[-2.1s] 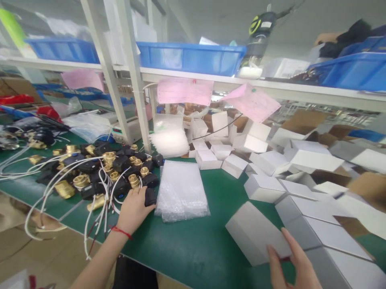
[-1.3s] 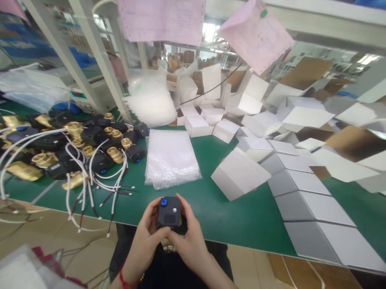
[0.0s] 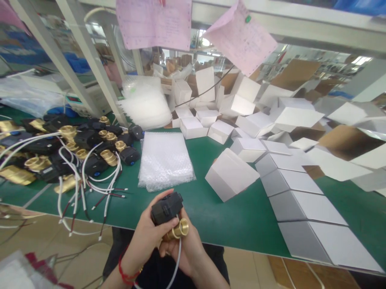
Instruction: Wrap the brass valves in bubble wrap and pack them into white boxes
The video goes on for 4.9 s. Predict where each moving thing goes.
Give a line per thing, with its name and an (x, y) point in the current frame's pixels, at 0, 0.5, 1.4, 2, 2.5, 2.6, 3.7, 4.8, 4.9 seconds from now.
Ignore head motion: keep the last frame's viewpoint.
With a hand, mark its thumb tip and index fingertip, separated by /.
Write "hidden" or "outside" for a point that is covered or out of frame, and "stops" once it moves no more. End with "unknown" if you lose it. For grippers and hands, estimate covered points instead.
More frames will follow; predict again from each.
brass valve with black actuator and white cable: (171, 217) (171, 218) (169, 216) (153, 210) (153, 201) (156, 204) (165, 226) (165, 205) (165, 206)
left hand: (179, 216)/(171, 192) (169, 220)/(171, 186) (171, 206)/(169, 194) (150, 192)/(168, 195) (148, 194)/(158, 191) (150, 195)/(156, 193) (166, 215)/(163, 207) (163, 201)/(159, 200) (163, 202)/(160, 201)
right hand: (180, 202)/(158, 219) (169, 226)/(171, 208) (175, 220)/(178, 228) (168, 241)/(172, 234) (189, 218)/(188, 226) (190, 218)/(189, 227) (179, 216)/(183, 227) (176, 215)/(175, 226) (176, 215)/(175, 227)

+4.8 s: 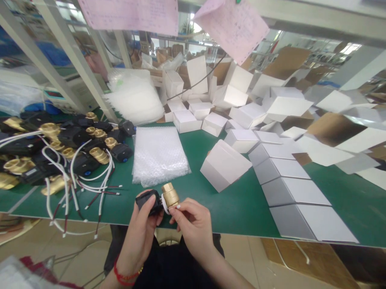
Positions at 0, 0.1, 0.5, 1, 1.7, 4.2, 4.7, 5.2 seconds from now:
brass valve with black actuator and white cable: (159, 200) (159, 200) (159, 200) (164, 207) (205, 199) hidden hidden (192, 215)
clear bubble wrap bag: (159, 154) (159, 154) (159, 154) (159, 154) (162, 158) hidden hidden (209, 218)
left hand: (156, 196)/(154, 195) (157, 197)/(154, 196) (158, 199)/(152, 194) (165, 208)/(159, 195) (170, 190)/(167, 193) unknown
right hand: (171, 209)/(170, 219) (171, 209)/(171, 220) (169, 209)/(168, 220) (175, 206)/(178, 201) (214, 207)/(212, 199) unknown

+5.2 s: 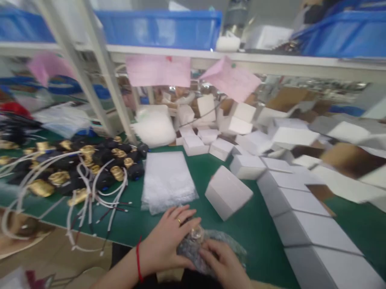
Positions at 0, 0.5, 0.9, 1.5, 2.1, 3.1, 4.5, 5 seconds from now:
brass valve with black actuator and white cable: (194, 244) (199, 238) (212, 243) (307, 260) (260, 241) (193, 230) hidden hidden
white cardboard box: (227, 193) (227, 193) (227, 193) (227, 193) (215, 189) (192, 220) (182, 241) (185, 235)
clear bubble wrap bag: (211, 250) (214, 231) (211, 243) (307, 260) (260, 241) (194, 229) hidden hidden
left hand: (193, 270)/(199, 223) (203, 239)/(197, 237) (207, 218)/(209, 218) (248, 227)/(260, 205) (203, 195)/(206, 201) (167, 234)/(174, 246) (182, 280)/(191, 231) (182, 268)/(192, 228)
right hand: (200, 253)/(205, 272) (212, 267)/(211, 243) (212, 256)/(211, 220) (312, 268)/(310, 244) (259, 247)/(264, 231) (205, 241)/(202, 225) (194, 251)/(186, 236) (193, 267)/(184, 245)

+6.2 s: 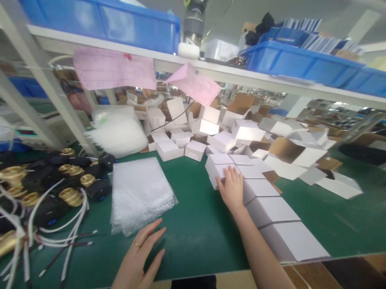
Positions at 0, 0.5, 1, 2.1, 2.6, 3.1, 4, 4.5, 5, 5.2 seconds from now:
brass valve with black actuator and white cable: (95, 186) (90, 190) (94, 203) (108, 203) stops
brass valve with black actuator and white cable: (3, 242) (3, 242) (3, 242) outside outside (147, 262) (168, 254) (170, 264) (165, 244) (163, 243)
left hand: (160, 248)/(167, 232) (98, 193)/(89, 179) (106, 207)/(101, 197) outside outside (133, 288)/(131, 255) (162, 269)/(165, 236) (163, 277)/(165, 239) (164, 242)/(160, 229) (163, 240)/(159, 228)
right hand: (220, 177)/(225, 170) (183, 246)/(181, 232) (146, 232)/(133, 224) (116, 233)/(102, 226) (121, 239)/(109, 236) (147, 265)/(144, 243) (166, 275)/(171, 229) (170, 276)/(172, 236) (161, 251)/(169, 233) (162, 251)/(169, 230)

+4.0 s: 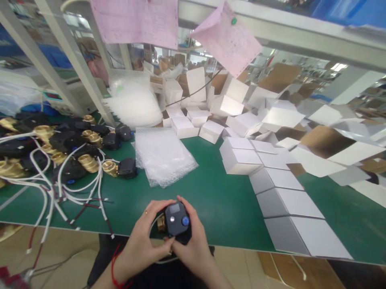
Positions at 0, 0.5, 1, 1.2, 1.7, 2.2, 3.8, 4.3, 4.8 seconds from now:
brass valve with black actuator and white cable: (174, 220) (176, 228) (172, 211) (170, 210) (167, 214) (177, 243) (154, 215) (155, 209) (145, 214)
left hand: (168, 231)/(173, 206) (169, 238)/(173, 208) (172, 210)/(168, 198) (171, 208)/(167, 197) (164, 222)/(163, 197) (164, 252)/(172, 222) (151, 203)/(161, 205) (157, 200)/(148, 196) (142, 199)/(141, 198)
right hand: (172, 236)/(179, 200) (175, 237)/(179, 206) (169, 217)/(176, 203) (169, 217)/(177, 201) (160, 239)/(168, 213) (178, 229)/(177, 214) (159, 251)/(163, 237) (168, 253)/(171, 265) (161, 250)/(168, 262)

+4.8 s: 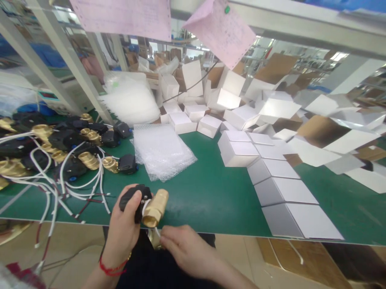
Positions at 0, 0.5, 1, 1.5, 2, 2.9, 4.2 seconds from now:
brass valve with black actuator and white cable: (145, 206) (148, 201) (164, 216) (165, 219) (165, 220) (169, 226) (172, 234)
left hand: (142, 191)/(142, 191) (145, 189)/(143, 189) (163, 202)/(159, 204) (166, 205)/(161, 205) (168, 207)/(162, 206) (171, 210)/(165, 208) (171, 210)/(171, 211)
right hand: (162, 238)/(169, 248) (164, 233)/(163, 241) (174, 201)/(177, 208) (175, 199)/(181, 209) (176, 201)/(181, 210) (182, 208)/(177, 217) (178, 206)/(176, 215)

